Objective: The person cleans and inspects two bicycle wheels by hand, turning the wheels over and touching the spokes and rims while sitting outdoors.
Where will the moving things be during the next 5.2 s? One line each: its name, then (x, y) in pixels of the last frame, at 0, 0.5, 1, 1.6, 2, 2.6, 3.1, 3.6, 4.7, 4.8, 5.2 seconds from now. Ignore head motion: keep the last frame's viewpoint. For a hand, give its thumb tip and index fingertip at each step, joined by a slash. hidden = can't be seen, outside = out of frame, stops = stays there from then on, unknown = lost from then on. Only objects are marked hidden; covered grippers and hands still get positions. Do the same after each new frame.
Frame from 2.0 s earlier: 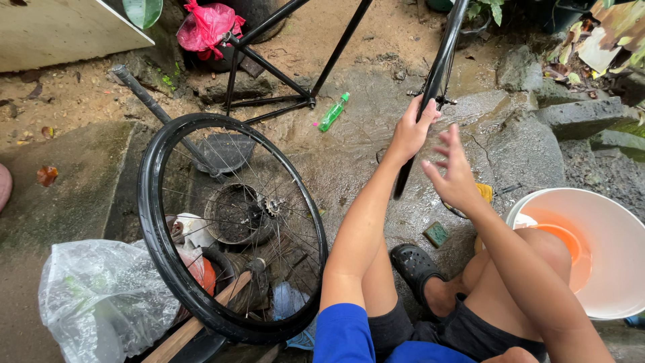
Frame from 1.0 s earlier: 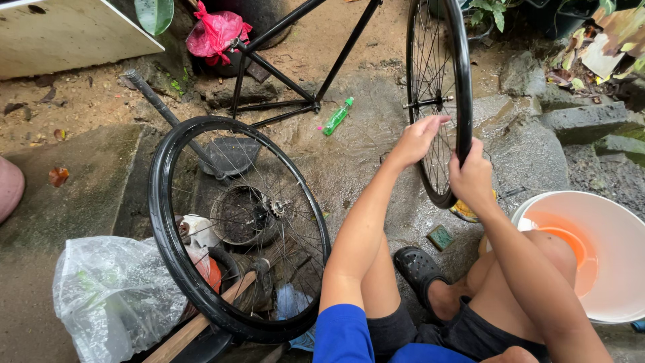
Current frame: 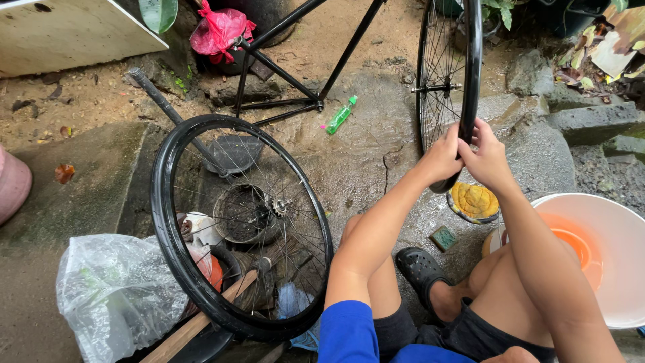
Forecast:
black bicycle front wheel without sprockets: (446, 89) (450, 90) (453, 87) (476, 83) (507, 105) (493, 113) (498, 136) (509, 116) (490, 133) (475, 140) (485, 137)
left hand: (469, 156)/(465, 121) (463, 162)/(454, 124) (451, 148)/(442, 118) (429, 142)/(429, 120) (444, 142)/(441, 123) (469, 108)/(464, 73) (430, 138)/(414, 123) (438, 125)/(431, 111) (472, 125)/(456, 98) (456, 133)/(435, 97) (461, 125)/(440, 108)
right hand: (458, 142)/(471, 117) (453, 144)/(460, 123) (451, 150)/(455, 119) (463, 132)/(481, 101) (527, 102)/(516, 95) (602, 79)/(585, 47) (595, 83)/(580, 58) (492, 135)/(488, 126) (571, 86)/(558, 74) (565, 90)/(553, 72) (556, 108)/(547, 86)

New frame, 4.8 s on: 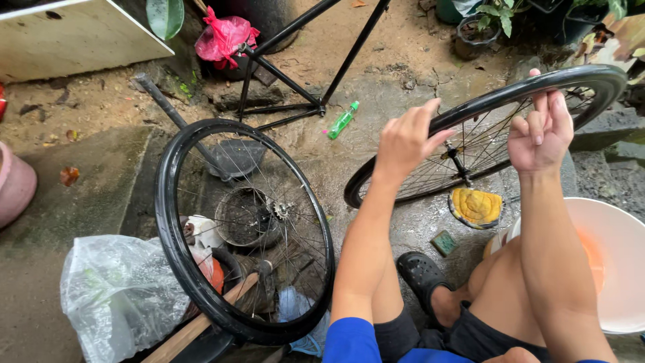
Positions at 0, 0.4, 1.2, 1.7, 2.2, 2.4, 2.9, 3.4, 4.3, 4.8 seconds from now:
left hand: (455, 136)/(435, 101) (460, 128)/(439, 111) (456, 124)/(442, 105) stops
right hand: (561, 97)/(550, 79) (552, 113)/(544, 93) (488, 113)/(486, 105) (489, 112)/(489, 114) (488, 111)/(502, 113) (490, 112)/(498, 106) (487, 113)/(501, 112) (499, 111)/(488, 112) (499, 112)/(492, 115) (501, 124)/(492, 122)

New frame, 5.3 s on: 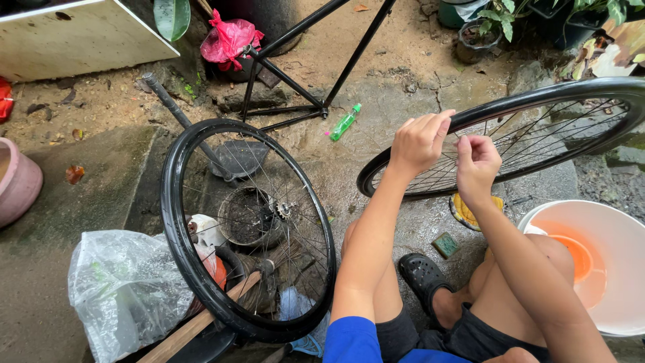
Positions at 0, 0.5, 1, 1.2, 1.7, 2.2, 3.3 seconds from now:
black bicycle front wheel without sprockets: (494, 143) (493, 143) (451, 137) (444, 145) (456, 145) (456, 149) (475, 128)
left hand: (448, 121)/(452, 112) (407, 160)/(396, 144) (385, 131)/(360, 115) (382, 137)/(360, 128) (431, 128)/(412, 109) (442, 130)/(421, 111) (431, 118)/(425, 98)
right hand: (463, 138)/(463, 138) (479, 116)/(470, 115) (560, 89)/(531, 78) (555, 104)/(537, 106) (559, 106)/(555, 102) (471, 145)/(529, 122) (454, 151)/(482, 117)

